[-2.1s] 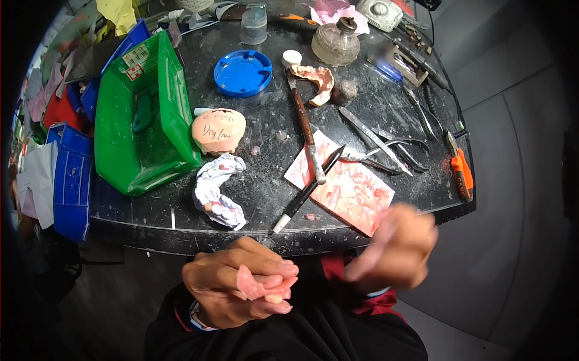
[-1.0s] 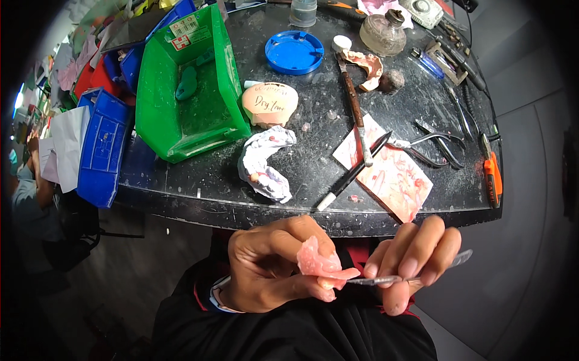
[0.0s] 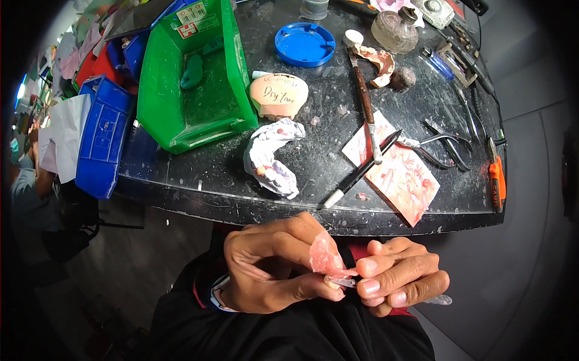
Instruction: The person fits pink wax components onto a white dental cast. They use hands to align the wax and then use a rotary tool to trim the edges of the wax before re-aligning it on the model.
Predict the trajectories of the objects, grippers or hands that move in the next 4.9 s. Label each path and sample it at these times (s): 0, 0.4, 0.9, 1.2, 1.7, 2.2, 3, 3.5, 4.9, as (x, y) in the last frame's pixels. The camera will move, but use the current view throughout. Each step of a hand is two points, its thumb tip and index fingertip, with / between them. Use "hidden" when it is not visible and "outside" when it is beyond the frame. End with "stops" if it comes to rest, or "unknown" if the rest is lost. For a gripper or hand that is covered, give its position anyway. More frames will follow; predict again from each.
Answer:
pink wax partial denture: (329, 262) (332, 260) (325, 252) (313, 254) (319, 259) (383, 217) (324, 232) (328, 246) hidden
flat metal wax knife: (389, 292) (390, 295) (429, 277) (478, 151) (438, 169) stops
white dental cast: (264, 156) (264, 156) (264, 156) (264, 156) (264, 156) (270, 159) (295, 218) (313, 234) (339, 283)
left hand: (338, 295)/(328, 270) (339, 300)/(321, 270) (330, 286)/(319, 260) (323, 286)/(307, 261) (341, 290)/(306, 265) (304, 199)/(260, 139) (323, 256)/(285, 188) (338, 276)/(309, 208) (349, 291)/(330, 294)
right hand: (374, 301)/(384, 299) (371, 306)/(384, 300) (410, 290)/(436, 271) (469, 173)/(468, 160) (340, 273)/(337, 264) (383, 202)/(397, 195) (325, 226)/(344, 209) (335, 238)/(349, 215) (350, 303)/(390, 286)

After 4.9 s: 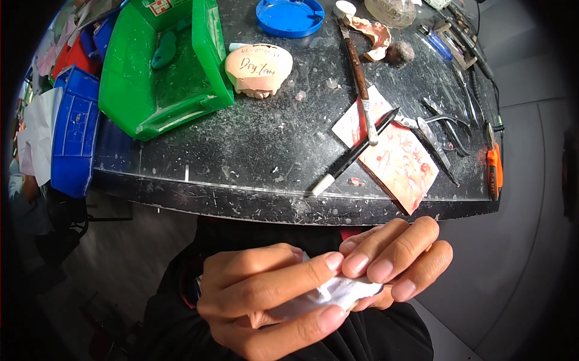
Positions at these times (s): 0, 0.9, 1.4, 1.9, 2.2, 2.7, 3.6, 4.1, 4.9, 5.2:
pink wax partial denture: hidden (302, 196) (362, 228) (375, 275) (301, 228) (210, 265) (93, 303) (90, 281) (118, 296) (126, 339)
white dental cast: (333, 293) (286, 191) (266, 121) stops
black rotary tool handpiece: (474, 52) (474, 52) (474, 52) (474, 52) (474, 52) (471, 39) hidden hidden hidden hidden
left hand: (344, 295)/(323, 306) (327, 249)/(302, 158) (312, 238)/(253, 160) (376, 307)/(388, 283) (345, 270)/(320, 236) (245, 302)/(208, 254) (111, 321)/(82, 285) (102, 301)/(75, 264) (132, 315)/(108, 267) (148, 346)/(117, 318)
right hand: (345, 309)/(392, 290) (317, 195)/(330, 177) (353, 241)/(394, 236) (377, 292)/(400, 288) (512, 77)/(512, 65) (471, 34)/(471, 18) unknown

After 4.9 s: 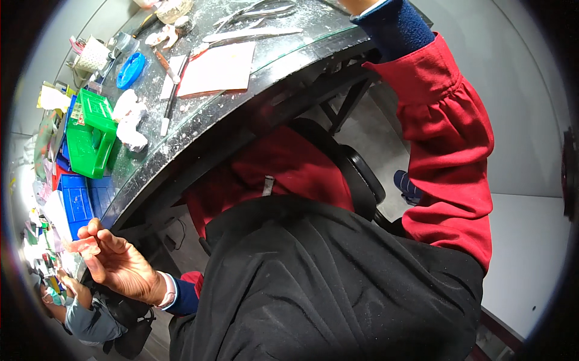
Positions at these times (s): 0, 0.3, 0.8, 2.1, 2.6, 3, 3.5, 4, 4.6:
pink wax partial denture: (84, 246) (87, 276) (104, 154) (122, 74) (123, 74) (124, 76) stops
black rotary tool handpiece: hidden hidden outside (168, 45) (171, 45) (174, 43) stops
left hand: (92, 260)/(79, 229) (101, 285)/(83, 260) (123, 171)/(102, 157) (129, 82)/(111, 77) (128, 80)/(115, 77) (130, 85)/(114, 80) (131, 87)/(118, 83) stops
right hand: outside outside (144, 15)/(115, 3) (134, 109)/(155, 62) (136, 108)/(160, 59) (143, 107)/(164, 49) (144, 109)/(163, 53) (145, 107)/(163, 49) (149, 106)/(165, 49)

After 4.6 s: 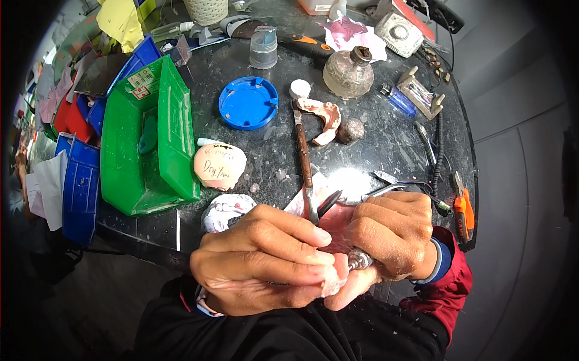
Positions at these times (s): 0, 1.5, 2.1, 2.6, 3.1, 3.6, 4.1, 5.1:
pink wax partial denture: (335, 275) (331, 275) (321, 274) (304, 265) (311, 257) (316, 211) (304, 232) (304, 248)
white dental cast: (223, 210) (223, 210) (223, 210) (223, 210) (223, 210) (223, 210) (229, 228) (302, 239)
black rotary tool handpiece: (378, 246) (378, 247) (389, 241) (405, 265) (400, 273) (399, 230) (374, 239) (374, 244)
left hand: (329, 284)/(321, 273) (328, 282)/(317, 272) (328, 294)/(313, 273) (314, 298)/(298, 256) (313, 285)/(314, 272) (241, 274)/(206, 208) (257, 261)/(218, 189) (332, 286)/(259, 203)
right hand: (317, 295)/(368, 246) (317, 289)/(369, 243) (331, 306)/(362, 241) (331, 274)/(341, 257) (340, 266)/(332, 259) (337, 219)/(340, 199) (328, 235)/(318, 213) (332, 245)/(320, 220)

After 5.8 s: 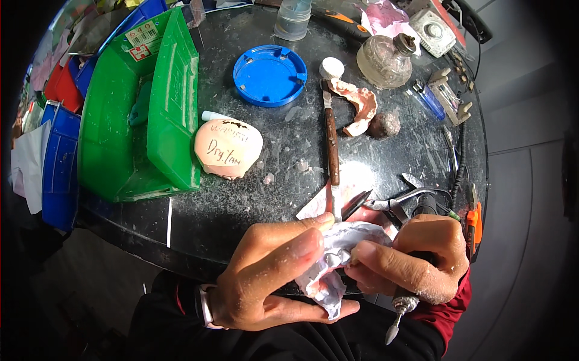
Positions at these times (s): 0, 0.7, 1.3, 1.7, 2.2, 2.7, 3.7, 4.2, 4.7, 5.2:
pink wax partial denture: (342, 265) (369, 275) (373, 287) (365, 276) (356, 260) (354, 258) (324, 255) (327, 250) (325, 275) (320, 312)
white dental cast: (329, 256) (352, 259) (347, 275) (347, 259) (338, 248) (337, 248) (312, 273) (299, 261) (303, 269) (328, 289)
left hand: (345, 296)/(318, 233) (336, 293)/(322, 293) (334, 320)/(339, 339) (330, 291)/(327, 312) (342, 294)/(309, 249) (339, 292)/(318, 246) (314, 358)/(288, 218) (259, 322)/(281, 178) (310, 354)/(295, 224) outside/(318, 247)
right hand: (362, 265)/(360, 250) (345, 292)/(390, 231) (354, 287)/(389, 241) (355, 267)/(388, 234) (356, 254)/(380, 212) (355, 253)/(380, 212) (360, 249)/(377, 225) (352, 273)/(375, 258) (348, 289)/(352, 313) (340, 318)/(333, 355)

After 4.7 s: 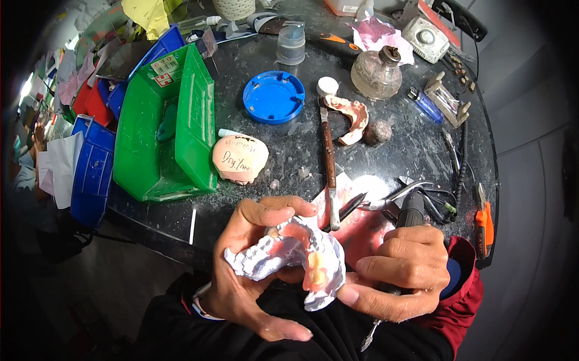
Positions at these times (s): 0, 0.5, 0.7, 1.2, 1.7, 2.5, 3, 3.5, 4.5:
pink wax partial denture: (313, 256) (310, 292) (318, 294) (321, 296) (328, 301) (330, 198) stops
white dental cast: (294, 250) (316, 270) (329, 272) (308, 280) (310, 280) (267, 260) (263, 237) (269, 237) (269, 236)
black rotary tool handpiece: (403, 253) (403, 255) (404, 256) (407, 273) (401, 277) (381, 225) (503, 114) (445, 84) (461, 81)
left hand: (303, 340)/(285, 209) (293, 347)/(303, 228) (286, 345)/(309, 231) (295, 328)/(310, 208) (298, 335)/(304, 203) (288, 303)/(260, 241) (280, 273)/(253, 225) (278, 266)/(264, 220) (282, 270)/(260, 221)
right hand: (340, 276)/(336, 292) (332, 305)/(319, 335) (335, 316)/(316, 340) (339, 299)/(341, 267) (337, 299)/(336, 281) (343, 229)/(331, 201) (516, 90)/(518, 67) (447, 80)/(448, 74) (457, 79)/(457, 74)

